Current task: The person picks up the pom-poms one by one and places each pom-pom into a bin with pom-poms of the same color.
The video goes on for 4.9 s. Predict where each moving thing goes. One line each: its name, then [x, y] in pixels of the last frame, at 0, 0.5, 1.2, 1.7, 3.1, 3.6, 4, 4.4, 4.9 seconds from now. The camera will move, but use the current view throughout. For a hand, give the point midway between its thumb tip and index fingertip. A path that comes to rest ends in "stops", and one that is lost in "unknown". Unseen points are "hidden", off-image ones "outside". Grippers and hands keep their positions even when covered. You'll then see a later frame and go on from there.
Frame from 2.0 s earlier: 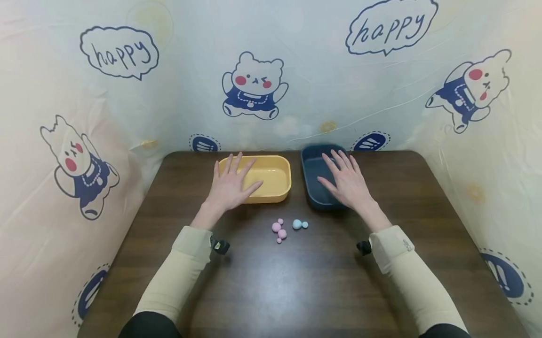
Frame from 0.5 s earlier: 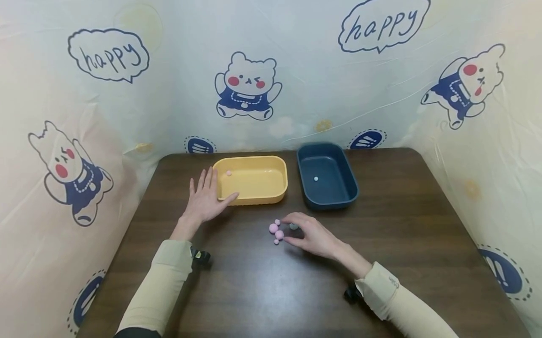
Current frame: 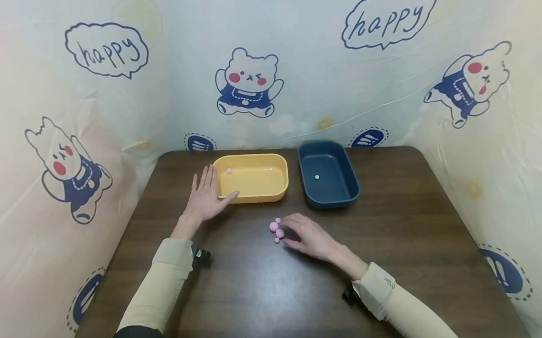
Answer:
large pink pom-pom: [279, 233] [279, 233] [279, 233] [278, 233] [277, 207] [274, 196] [270, 188] [264, 182] [259, 178]
right hand: [273, 235] [273, 236] [270, 235] [269, 233] [268, 209] [267, 198] [262, 190] [257, 184] [251, 180]

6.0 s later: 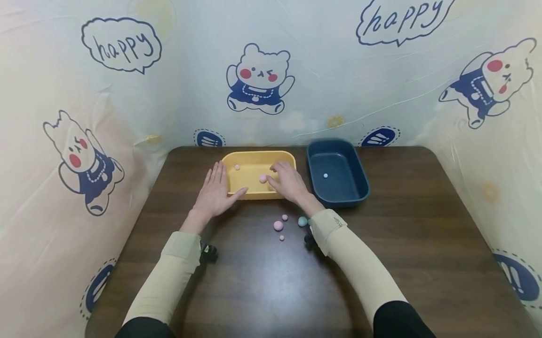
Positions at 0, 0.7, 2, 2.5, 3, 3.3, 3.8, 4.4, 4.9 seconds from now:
right hand: [260, 174] [264, 184] [267, 218] [267, 222] [268, 224] [270, 226] [269, 226] [269, 224] [269, 218]

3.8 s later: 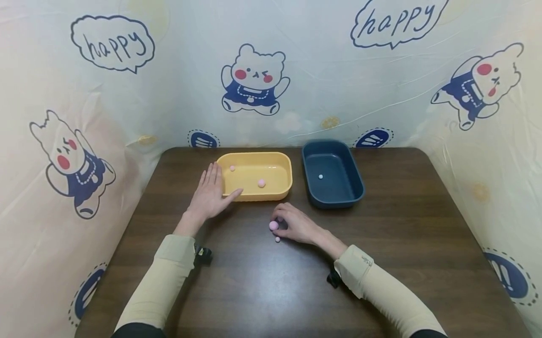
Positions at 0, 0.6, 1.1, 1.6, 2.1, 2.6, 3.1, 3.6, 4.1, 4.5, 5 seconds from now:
large pink pom-pom: [274, 225] [274, 223] [274, 217] [273, 209] [274, 198] [274, 186] [272, 182] [272, 175] [269, 175] [269, 176] hidden
right hand: [264, 228] [265, 226] [265, 220] [264, 212] [264, 200] [265, 189] [263, 184] [262, 178] stops

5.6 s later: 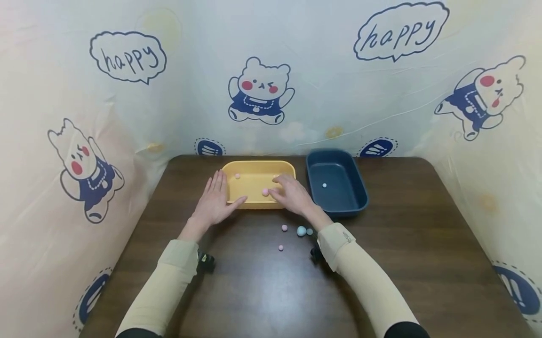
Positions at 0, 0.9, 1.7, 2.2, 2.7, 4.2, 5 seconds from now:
small pink pom-pom: [285, 227] [285, 227] [285, 227] [285, 227] [284, 228] [279, 215] [275, 204]
right hand: [262, 187] [271, 212] [275, 224] [275, 230] [275, 229] [270, 217] [267, 205]

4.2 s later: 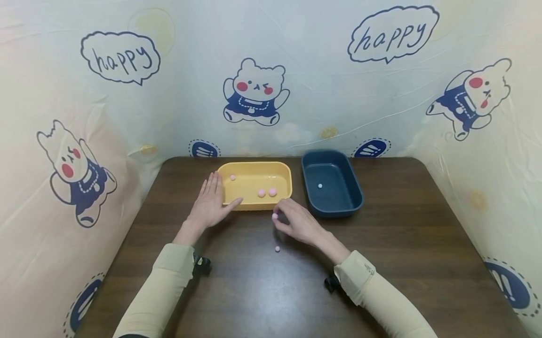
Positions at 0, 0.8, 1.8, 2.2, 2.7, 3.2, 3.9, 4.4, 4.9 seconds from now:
small pink pom-pom: [275, 216] [271, 205] [269, 184] [268, 186] hidden hidden hidden hidden hidden
right hand: [266, 218] [264, 206] [261, 184] [260, 188] [260, 191] [264, 190] [271, 210] [271, 225] [268, 240]

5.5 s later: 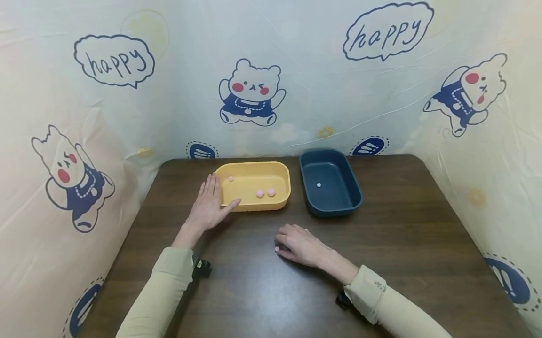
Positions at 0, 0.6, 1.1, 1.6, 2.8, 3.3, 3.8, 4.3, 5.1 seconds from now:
small pink pom-pom: [276, 249] [276, 248] [274, 238] [273, 223] [269, 188] [264, 187] hidden hidden [268, 182]
right hand: [270, 250] [269, 250] [266, 240] [266, 224] [259, 190] [253, 190] [254, 188] [258, 180] [272, 207]

